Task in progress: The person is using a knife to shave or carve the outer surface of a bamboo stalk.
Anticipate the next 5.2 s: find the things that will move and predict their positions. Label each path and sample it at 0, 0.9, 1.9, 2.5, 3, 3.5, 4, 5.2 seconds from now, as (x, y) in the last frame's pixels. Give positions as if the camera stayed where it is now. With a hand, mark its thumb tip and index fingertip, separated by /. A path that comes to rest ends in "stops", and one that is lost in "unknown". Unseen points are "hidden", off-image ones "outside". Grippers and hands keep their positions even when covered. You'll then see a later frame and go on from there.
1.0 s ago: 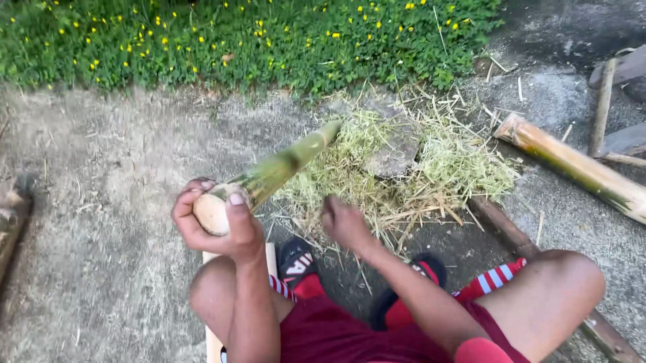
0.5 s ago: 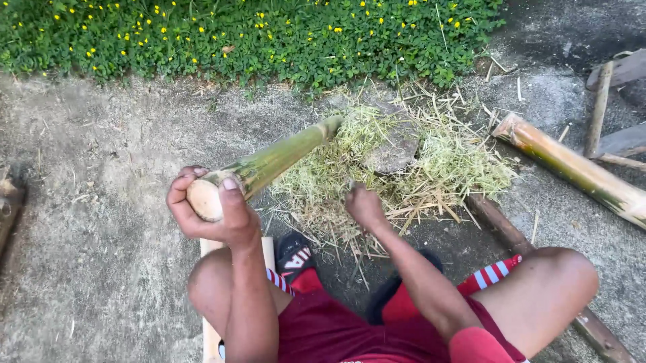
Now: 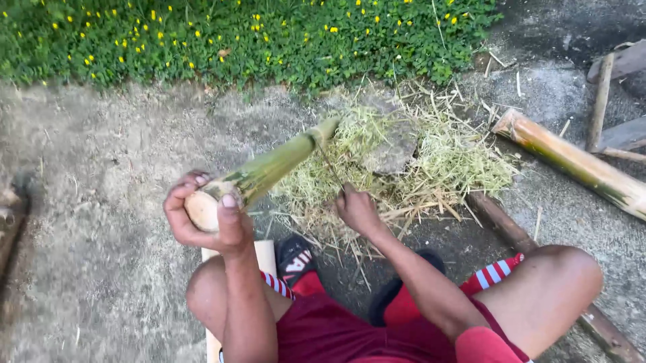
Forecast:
green bamboo stalk: (268, 169) (269, 164) (269, 164) (270, 165) (268, 165) (265, 166) (264, 165) (277, 86)
long dark-bladed knife: (332, 171) (338, 171) (348, 173) (350, 174) (345, 177) (313, 194) (342, 171) (396, 194)
left hand: (225, 202)/(192, 189) (226, 198)/(195, 186) (235, 200)/(203, 182) (238, 198)/(207, 183) (225, 197)/(195, 184) (222, 193)/(185, 186) (224, 186)/(188, 180) (294, 70)/(268, 59)
right hand: (340, 196)/(338, 198) (354, 198)/(357, 196) (369, 205)/(362, 206) (367, 202)/(362, 204) (354, 205)/(356, 199) (334, 224)/(335, 216) (355, 208)/(349, 212) (398, 223)/(397, 223)

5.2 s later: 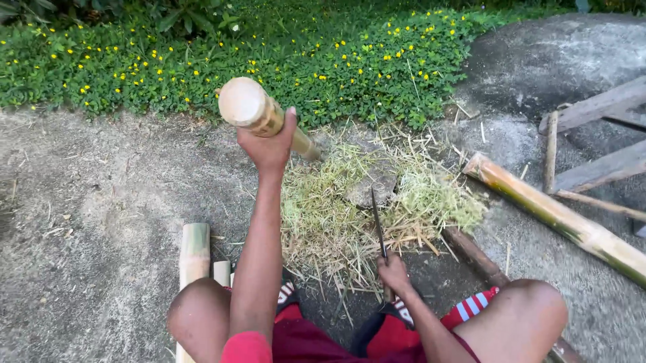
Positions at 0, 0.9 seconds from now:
green bamboo stalk: (277, 125) (305, 177)
left hand: (293, 113)/(270, 102) (316, 167)/(275, 149)

